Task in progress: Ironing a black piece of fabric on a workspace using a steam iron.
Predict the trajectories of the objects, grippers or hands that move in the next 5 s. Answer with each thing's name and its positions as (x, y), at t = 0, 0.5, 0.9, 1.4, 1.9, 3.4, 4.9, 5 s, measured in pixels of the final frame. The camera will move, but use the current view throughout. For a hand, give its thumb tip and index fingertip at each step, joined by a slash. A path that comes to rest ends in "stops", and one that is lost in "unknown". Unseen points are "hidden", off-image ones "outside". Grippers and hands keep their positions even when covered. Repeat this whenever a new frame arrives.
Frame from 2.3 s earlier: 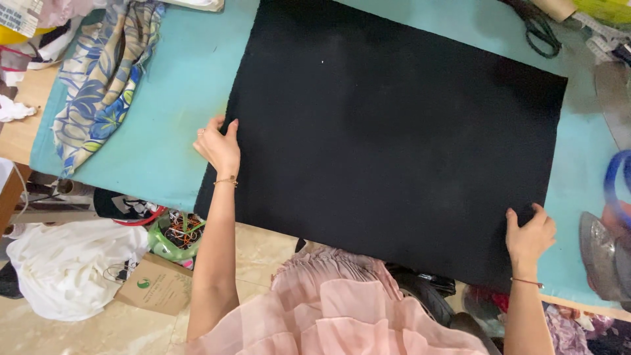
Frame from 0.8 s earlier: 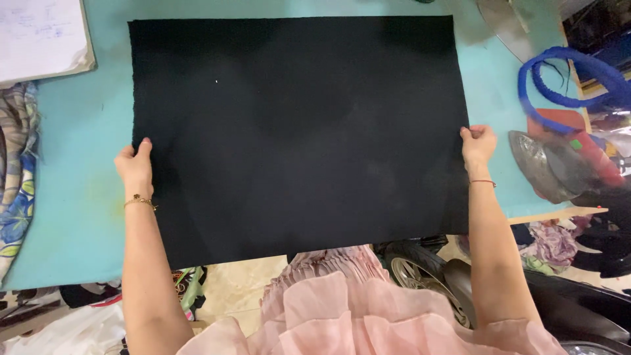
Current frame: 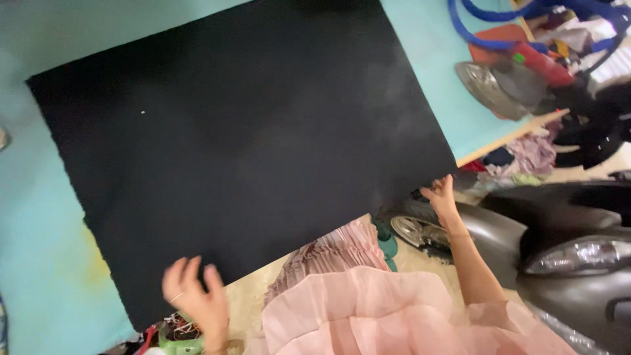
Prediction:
black fabric: (242, 138) (262, 133) (281, 147) (314, 213) (317, 231) (272, 152) (260, 153) (261, 151)
left hand: (211, 269)/(196, 261) (375, 257)/(375, 251) (414, 265)/(404, 243) (395, 260)/(381, 256) (379, 271)/(371, 262) (253, 212)/(244, 205) (340, 165)/(344, 168) (343, 144)/(349, 147)
right hand: (425, 188)/(441, 170) (410, 205)/(411, 200) (417, 225)/(415, 223) (410, 247)/(401, 247) (415, 234)/(399, 240) (298, 233)/(293, 216) (345, 212)/(355, 198) (344, 219)/(350, 208)

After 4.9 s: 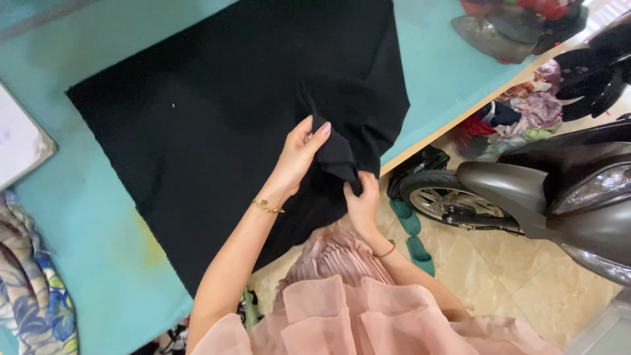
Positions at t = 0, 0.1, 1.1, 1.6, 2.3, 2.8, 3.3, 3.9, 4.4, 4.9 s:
black fabric: (256, 133) (257, 130) (250, 83) outside (305, 70) outside outside (251, 50) (255, 65) (259, 55)
left hand: (328, 126)/(333, 131) (327, 105)/(334, 108) outside outside (267, 34)/(264, 34) outside outside (127, 185)/(132, 188) (136, 173)/(127, 186) (144, 163)/(140, 175)
right hand: (347, 185)/(355, 170) (347, 191)/(351, 180) (429, 123)/(436, 104) outside (381, 75)/(376, 63) outside outside (405, 63)/(392, 58) (387, 49)/(409, 40) (387, 41)/(394, 43)

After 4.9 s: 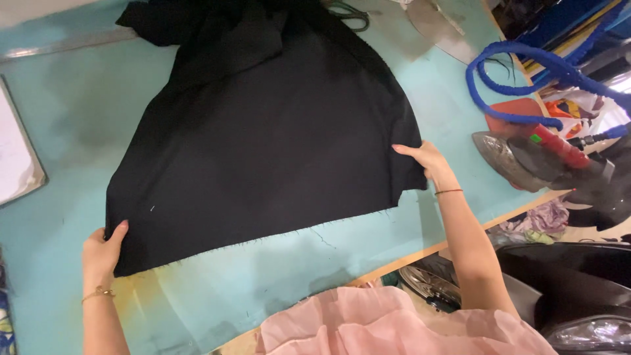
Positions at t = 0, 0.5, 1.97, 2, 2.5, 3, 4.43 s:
black fabric: (266, 133) (264, 137) outside outside (241, 121) (237, 127) (191, 35)
left hand: (125, 224)/(119, 231) (109, 232)/(115, 229) outside outside (117, 257)/(121, 253) (108, 266)/(115, 262) outside
right hand: (398, 144)/(404, 141) (418, 142)/(416, 142) outside outside (396, 124)/(403, 124) (410, 126)/(412, 123) unknown

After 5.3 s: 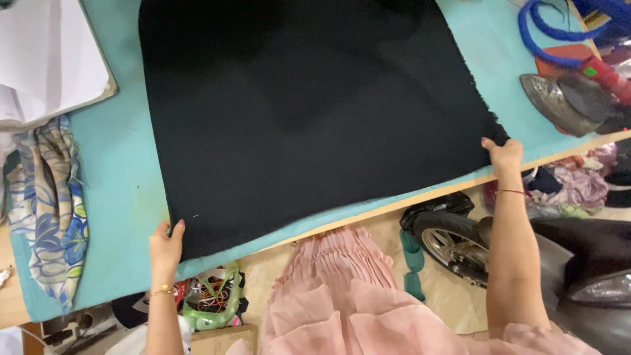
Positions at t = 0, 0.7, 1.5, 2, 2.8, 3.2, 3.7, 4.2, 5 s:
black fabric: (311, 104) (256, 26) (313, 117) (328, 130) stops
steam iron with red handle: (574, 101) (574, 101) (574, 101) (574, 101) (574, 101) outside outside (626, 114) (622, 112)
left hand: (182, 222)/(171, 223) (3, 132)/(15, 120) (177, 234)/(176, 233) (235, 224)/(217, 213) (360, 180)/(344, 160) (462, 194)/(454, 165) (393, 203)/(367, 184) (415, 203)/(390, 185) (453, 204)/(453, 195)

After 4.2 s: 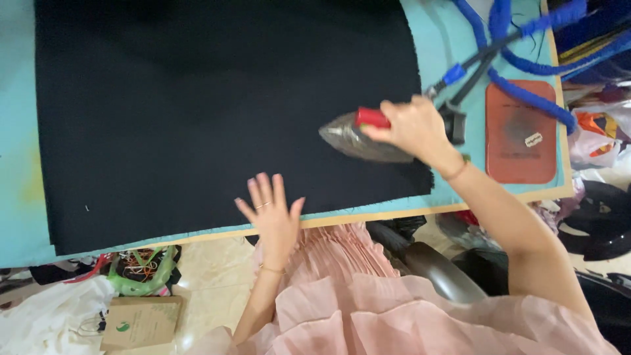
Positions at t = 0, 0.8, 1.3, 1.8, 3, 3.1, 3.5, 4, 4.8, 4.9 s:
steam iron with red handle: (383, 135) (411, 134) (413, 142) (422, 160) (366, 187) (362, 189) (351, 194) (359, 173) (402, 91) (406, 82)
left hand: (302, 198)/(277, 174) (345, 206)/(346, 196) (349, 211)/(346, 198) (344, 207)/(344, 202) (272, 186)/(263, 167) (272, 186)/(262, 166) (272, 185)/(261, 165) (273, 185)/(263, 166) (350, 196)/(342, 173) (349, 195)/(341, 173)
right hand: (366, 132)/(392, 121) (370, 142)/(400, 124) (372, 142)/(402, 127) (381, 157)/(411, 142) (376, 162)/(407, 148) (376, 161)/(407, 147) (374, 154)/(406, 143) (367, 136)/(403, 135) (360, 89)/(396, 88) (361, 81)/(398, 78)

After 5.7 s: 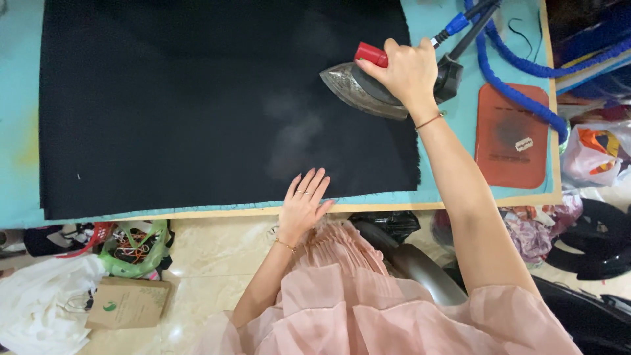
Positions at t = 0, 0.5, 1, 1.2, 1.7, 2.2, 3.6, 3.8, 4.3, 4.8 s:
steam iron with red handle: (383, 81) (378, 72) (377, 51) (378, 56) (387, 134) (393, 161) (350, 171) (322, 165) (289, 159) (274, 159)
left hand: (333, 200)/(326, 177) (336, 203)/(324, 174) (336, 201)/(323, 174) (336, 200)/(323, 173) (335, 200)/(325, 178) (306, 189)/(304, 181) (246, 185)/(237, 177) (247, 186)/(236, 177) (228, 191)/(213, 179) (171, 201)/(154, 188)
right hand: (357, 62)/(393, 61) (356, 50)/(389, 47) (355, 24)/(388, 21) (355, 32)/(388, 28) (363, 129)/(399, 122) (370, 164)/(406, 155) (322, 170)/(359, 166) (293, 165)/(328, 158) (259, 159)/(294, 150) (247, 157)/(283, 150)

